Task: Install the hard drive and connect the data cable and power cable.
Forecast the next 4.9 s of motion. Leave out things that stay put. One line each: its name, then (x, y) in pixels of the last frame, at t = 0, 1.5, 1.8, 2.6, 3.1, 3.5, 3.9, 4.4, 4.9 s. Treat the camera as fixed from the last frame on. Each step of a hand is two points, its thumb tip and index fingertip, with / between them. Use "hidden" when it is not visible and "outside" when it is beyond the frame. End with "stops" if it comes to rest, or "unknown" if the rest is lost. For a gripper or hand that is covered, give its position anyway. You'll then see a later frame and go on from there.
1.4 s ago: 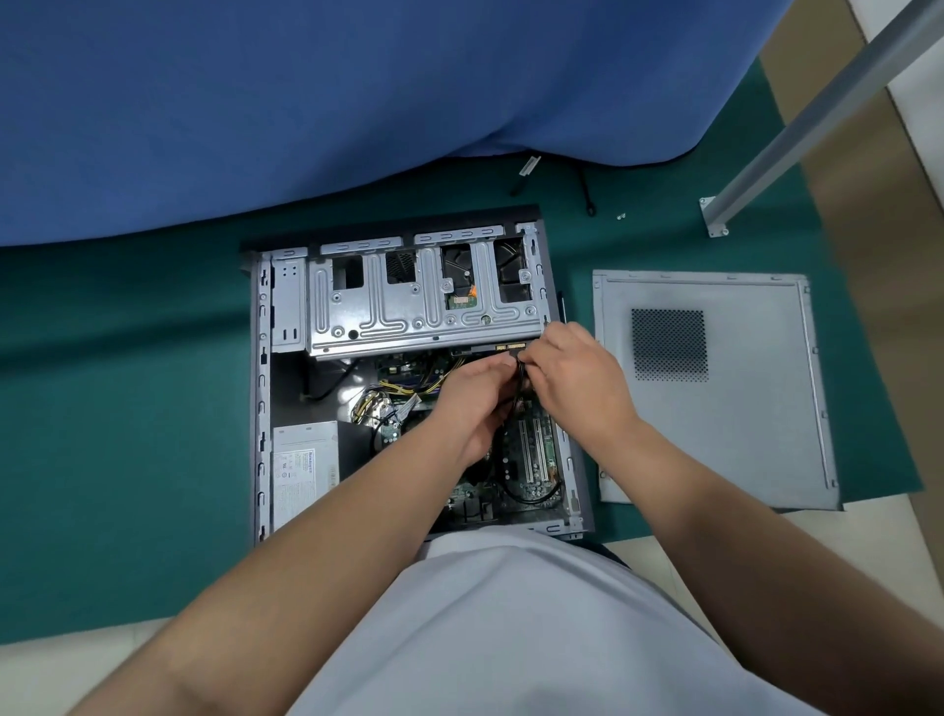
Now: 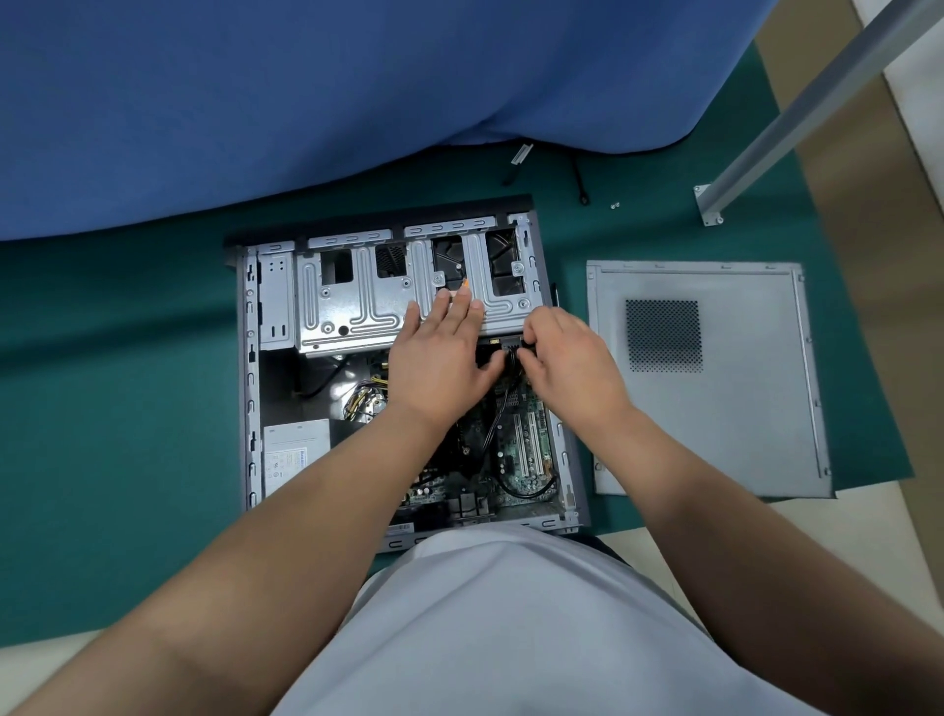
black data cable with white label: (574, 167) (573, 160) (551, 167) (550, 168) (471, 271) (455, 295) (455, 302) (471, 270) (462, 274)
left hand: (497, 350)/(468, 300) (436, 239)/(432, 205) (439, 239)/(433, 205) (478, 286)/(490, 277) (446, 377)/(453, 369) (432, 376)/(445, 369) (434, 378)/(447, 373) (454, 402)/(467, 398) (466, 400)/(470, 391)
right hand: (527, 352)/(532, 344) (580, 219)/(576, 202) (587, 248)/(579, 247) (582, 298)/(577, 295) (474, 232)/(466, 237) (446, 258)/(429, 276) (446, 266)/(428, 280) (466, 289)/(448, 282) (481, 272)/(448, 263)

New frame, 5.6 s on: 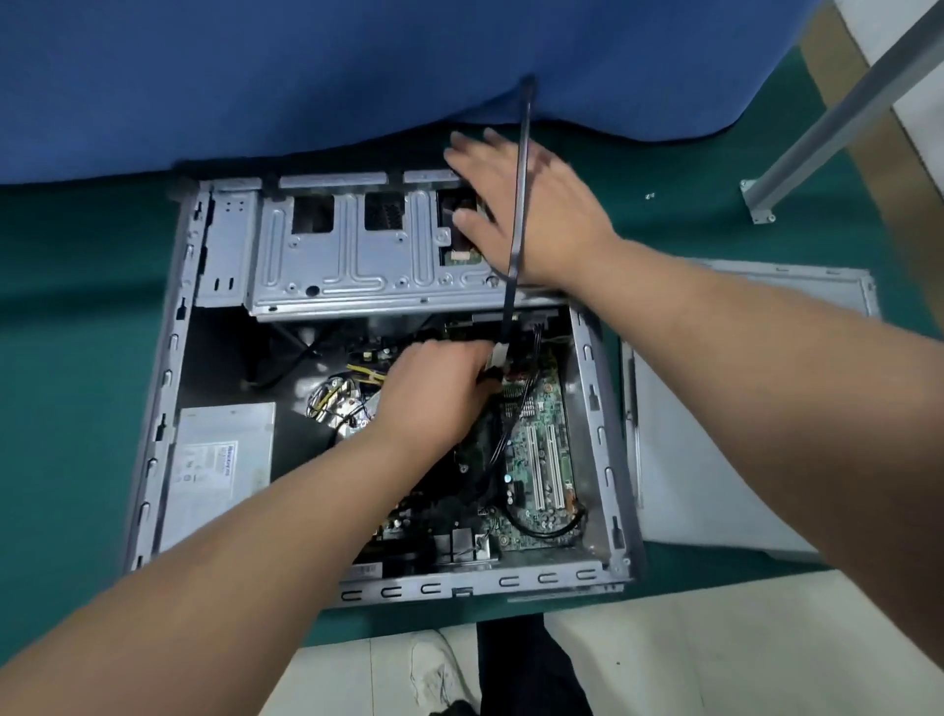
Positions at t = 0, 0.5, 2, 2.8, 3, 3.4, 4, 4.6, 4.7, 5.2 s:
black data cable with white label: (518, 244) (537, 235) (533, 243) (534, 253) (534, 253) (537, 244) (509, 327) (521, 355) (520, 364) (522, 364)
left hand: (498, 375)/(484, 368) (498, 374)/(488, 376) (490, 369)/(495, 368) (392, 279)/(393, 228) (400, 272)/(386, 210) (398, 268)/(384, 207) (509, 323)/(503, 313) (513, 351)/(521, 351) (513, 347)/(516, 346) (513, 344)/(514, 338)
right hand: (465, 212)/(458, 147) (458, 214)/(455, 146) (457, 216)/(454, 146) (483, 198)/(473, 159) (507, 175)/(483, 169) (538, 123)/(524, 155) (510, 279)/(506, 272) (525, 297)/(524, 305) (538, 251)/(527, 250) (518, 228)/(518, 183)

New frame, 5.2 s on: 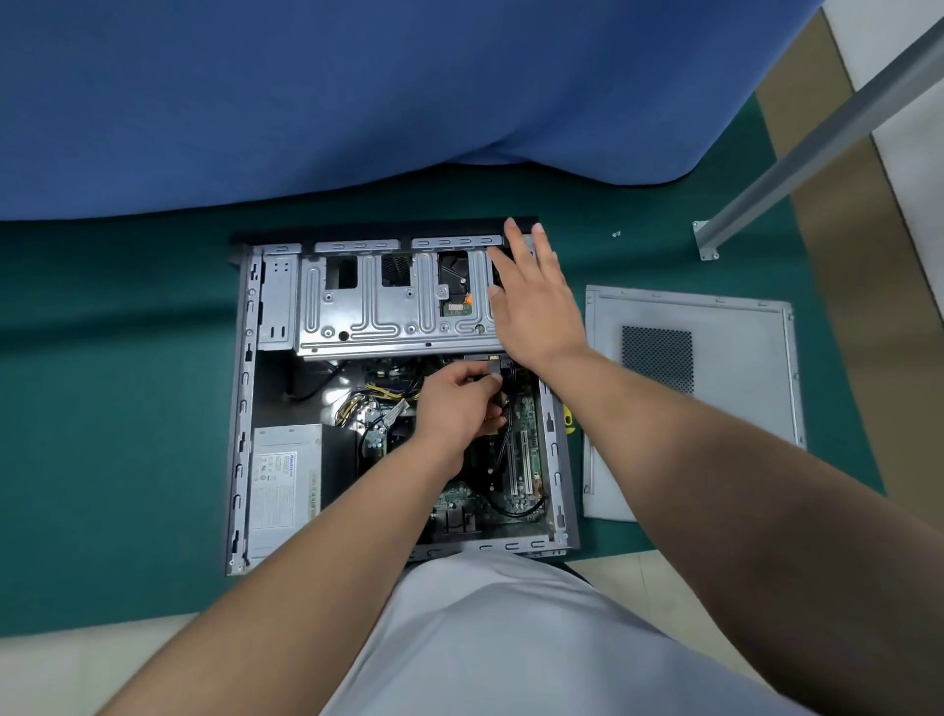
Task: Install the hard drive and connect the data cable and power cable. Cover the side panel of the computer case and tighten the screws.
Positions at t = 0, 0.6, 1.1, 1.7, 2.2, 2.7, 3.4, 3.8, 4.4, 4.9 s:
gray vented computer side panel: (696, 394) (696, 394) (696, 394) (696, 394) (696, 394) (696, 394) (696, 394) (696, 394) (639, 400) (668, 391)
left hand: (494, 378)/(495, 372) (491, 373)/(502, 390) (491, 370)/(498, 390) (493, 393)/(491, 400) (354, 348)/(440, 291) (350, 347)/(444, 293) (412, 357)/(441, 294) (618, 384)/(624, 351) (636, 468)/(605, 430) (712, 454)/(672, 433)
right hand: (500, 288)/(501, 248) (501, 288)/(500, 249) (502, 288)/(501, 249) (503, 287)/(499, 251) (526, 333)/(554, 292) (533, 330)/(557, 294) (517, 323)/(544, 284) (673, 359)/(670, 347) (770, 462)/(812, 466) (863, 423)/(825, 430)

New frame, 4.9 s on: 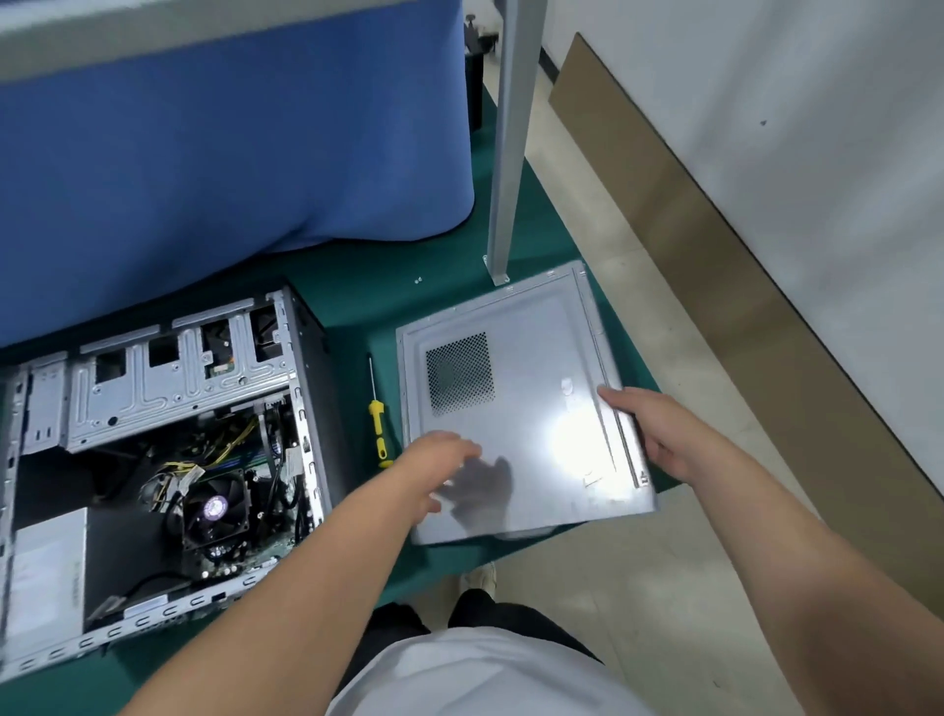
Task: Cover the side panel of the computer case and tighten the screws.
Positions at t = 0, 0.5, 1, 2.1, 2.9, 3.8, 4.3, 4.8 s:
gray vented computer side panel: (516, 406) (422, 392) (319, 402) (187, 469) (199, 467) (211, 453) (178, 457) (176, 450)
left hand: (480, 448)/(462, 439) (460, 335)/(417, 301) (181, 357)/(199, 343) outside (60, 466)/(26, 426) (72, 451)/(39, 414) (41, 586)/(11, 544) (38, 662)/outside
right hand: (592, 387)/(590, 402) (421, 387)/(413, 393) (381, 419)/(432, 403) (281, 413)/(307, 421) (230, 426)/(264, 370) (242, 413)/(278, 363) (256, 533)/(282, 471) (297, 561)/(308, 500)

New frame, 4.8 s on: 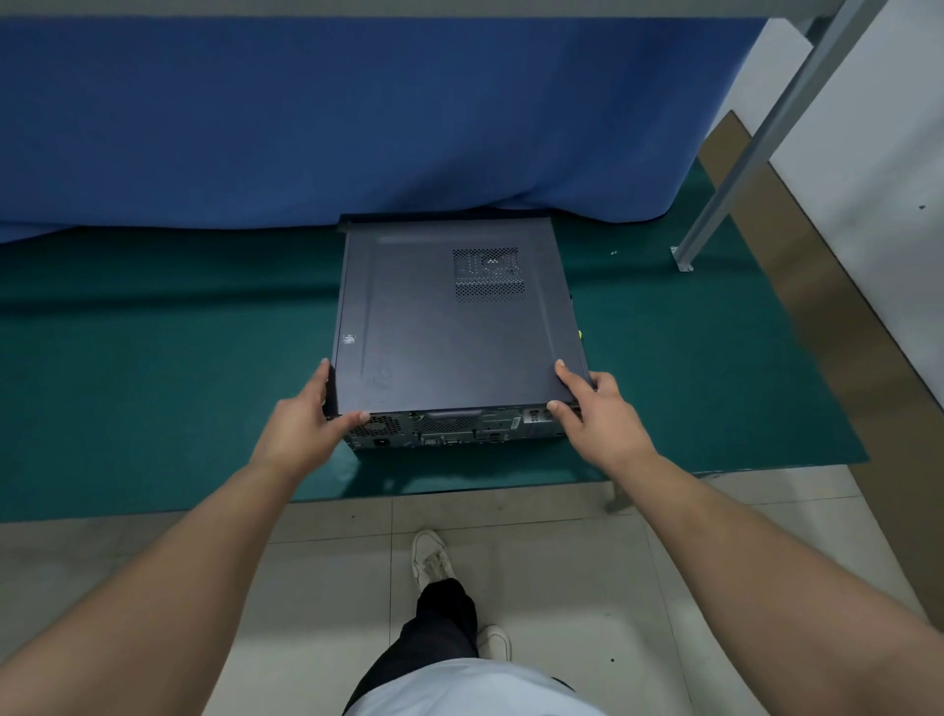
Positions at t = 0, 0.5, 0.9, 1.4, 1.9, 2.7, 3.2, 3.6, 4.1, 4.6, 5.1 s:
small silver screw: (615, 251) (615, 251) (615, 251) (615, 251) (615, 251) (615, 251) (615, 251) (626, 255) (588, 259) (552, 267) (536, 272)
left hand: (366, 413)/(322, 360) (359, 416)/(329, 366) (370, 403)/(330, 363) (380, 343)/(352, 318) (384, 349)/(353, 321) (534, 239)/(539, 225) (542, 229)/(544, 220) (542, 227)/(544, 220) (551, 225)/(554, 214) (547, 267)/(558, 263) (531, 274)/(532, 270)
right hand: (554, 401)/(562, 364) (560, 398)/(562, 363) (552, 396)/(563, 359) (519, 343)/(549, 311) (523, 346)/(552, 312) (608, 292)/(610, 289) (623, 254)/(619, 250) (630, 261)/(618, 263) (593, 257)/(588, 253) (553, 263)/(562, 264) (582, 268)/(576, 263)

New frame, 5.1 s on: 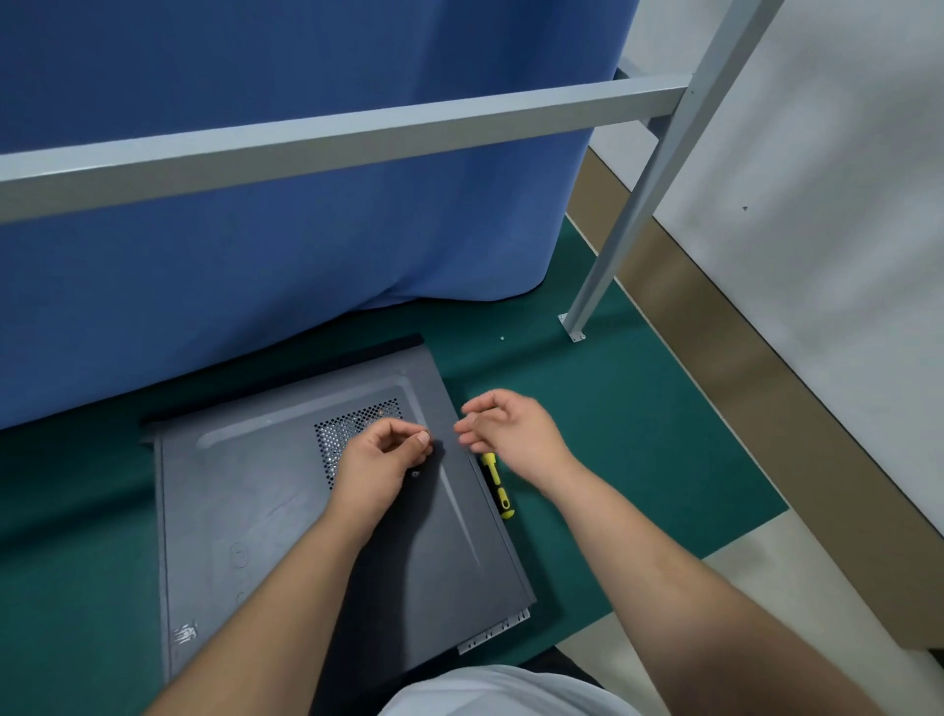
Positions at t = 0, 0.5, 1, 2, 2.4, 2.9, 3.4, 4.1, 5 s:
yellow and green screwdriver: (491, 465) (488, 459) (490, 392) (449, 495) (443, 546) (485, 595) (539, 667) (566, 659) (557, 645)
small silver screw: (428, 437) (424, 439) (396, 421) (347, 473) (333, 530) (373, 595) (452, 662) (530, 580) (532, 577)
left hand: (422, 441)/(422, 439) (417, 442)/(417, 435) (388, 422)/(391, 416) (351, 482)/(350, 468) (339, 537)/(338, 524) (383, 600)/(378, 599) (456, 665)/(459, 667) (530, 588)/(542, 582) (541, 609)/(551, 590)
right hand: (480, 420)/(472, 415) (515, 490)/(512, 491) (505, 429)/(500, 434) (472, 517)/(474, 532) (465, 586)/(466, 591) (525, 662)/(525, 646) outside (595, 715)/outside (590, 702)/outside

